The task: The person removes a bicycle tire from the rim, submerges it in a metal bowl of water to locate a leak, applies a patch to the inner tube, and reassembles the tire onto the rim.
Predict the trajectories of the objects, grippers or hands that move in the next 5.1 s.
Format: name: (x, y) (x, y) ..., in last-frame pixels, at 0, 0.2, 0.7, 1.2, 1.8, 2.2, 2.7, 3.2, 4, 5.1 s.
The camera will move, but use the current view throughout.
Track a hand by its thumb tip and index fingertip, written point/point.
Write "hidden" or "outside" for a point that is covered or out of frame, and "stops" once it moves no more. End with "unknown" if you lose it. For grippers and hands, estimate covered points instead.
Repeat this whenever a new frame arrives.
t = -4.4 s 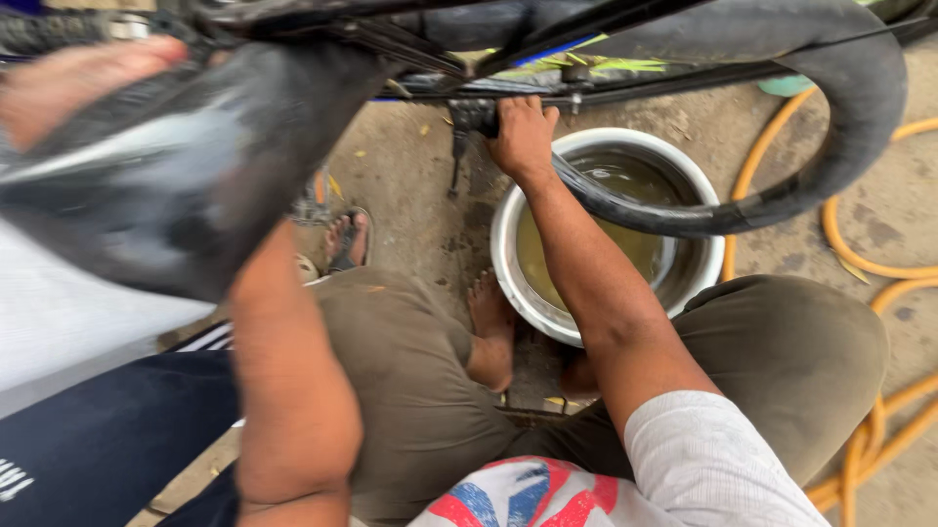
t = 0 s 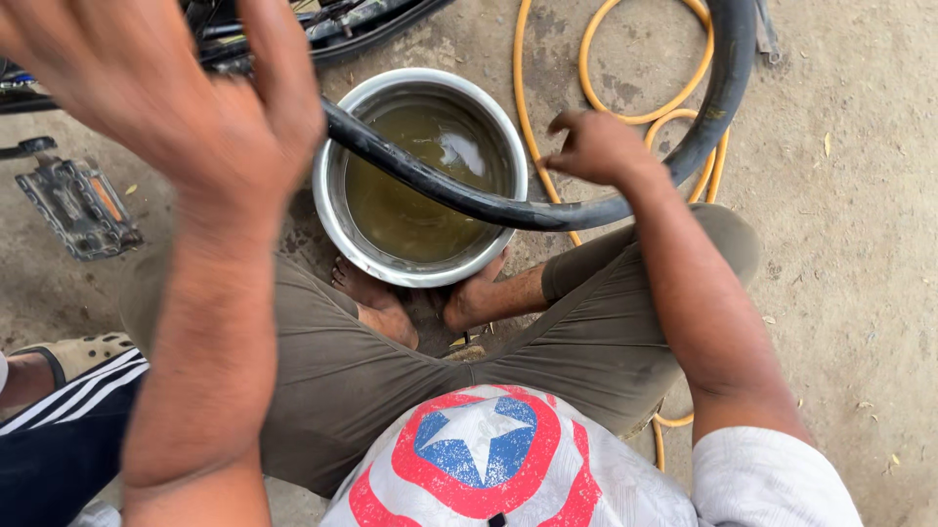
black rubber inner tube: (586, 215) (586, 215) (524, 217) (445, 177) (447, 175) (451, 164) (449, 164) (427, 193) (436, 205) (438, 189)
left hand: outside (449, 121)/(456, 82) (458, 240)/(461, 193) (389, 275)/(369, 251) (396, 264)/(418, 229) (394, 263)/(420, 223) (394, 264)/(423, 225) (368, 267)/(368, 255) (384, 258)/(404, 236) (388, 267)/(410, 241)
right hand: (545, 163)/(558, 129) (552, 177)/(564, 143) (562, 216)/(573, 216) (462, 169)/(475, 149) (459, 185)/(476, 166) (456, 180)/(472, 164) (459, 179)/(473, 162) (434, 203)/(450, 190) (463, 186)/(479, 198) (452, 179)/(470, 186)

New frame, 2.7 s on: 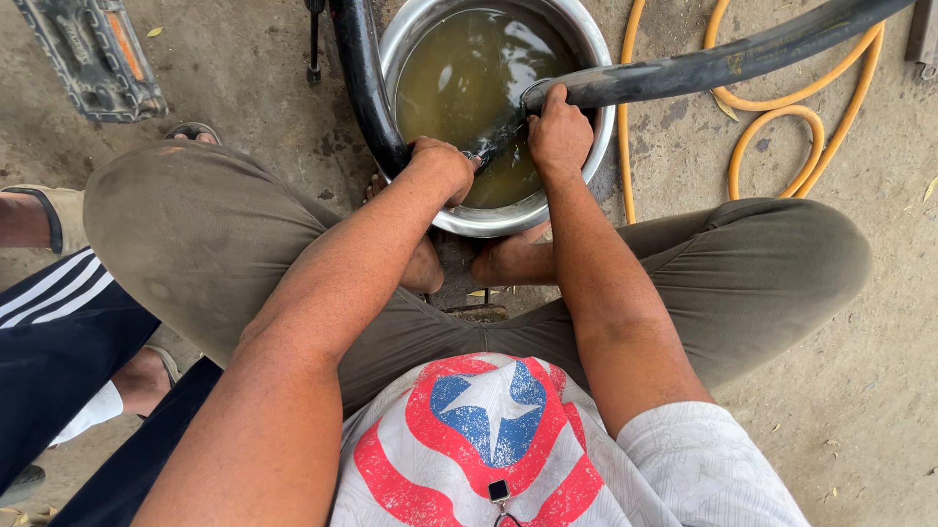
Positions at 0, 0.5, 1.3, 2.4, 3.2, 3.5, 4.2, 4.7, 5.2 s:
black rubber inner tube: (531, 100) (503, 130) (504, 145) (510, 126) (431, 184) (464, 161) (534, 103) (542, 101) (490, 144)
left hand: (438, 197)/(478, 161) (414, 197)/(414, 182) (430, 189)/(455, 169) (432, 200)/(460, 176) (362, 252)/(352, 226) (444, 195)/(427, 193) (445, 206)/(446, 194) (443, 212)/(444, 199) (442, 224)/(463, 187)
right hand: (532, 119)/(554, 103) (501, 142)/(523, 131) (536, 130)/(549, 148) (524, 116)/(540, 129) (428, 172)/(443, 195) (466, 159)/(480, 175) (528, 113)/(546, 135) stops

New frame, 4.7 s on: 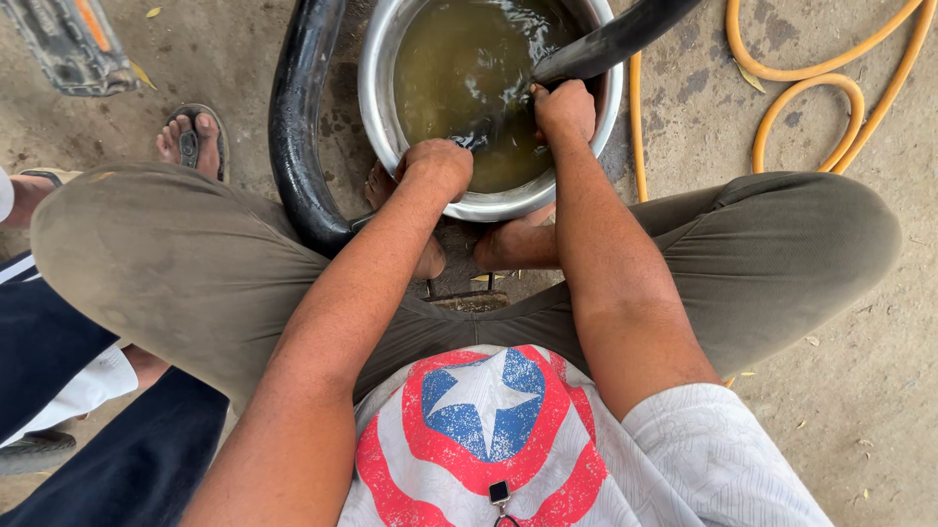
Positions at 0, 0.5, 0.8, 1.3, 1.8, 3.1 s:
black rubber inner tube: (545, 72) (491, 117) (463, 165) (491, 111) (494, 110) (499, 114)
left hand: (443, 192)/(445, 179) (442, 204)/(464, 166) (426, 279)/(434, 269) (463, 223)/(471, 149) (466, 221)/(465, 160) (475, 218)/(465, 194)
right hand: (532, 86)/(548, 108) (530, 88)/(548, 105) (476, 145)/(496, 154) (485, 135)/(511, 140) (515, 65)/(547, 65) (508, 66)/(543, 70)

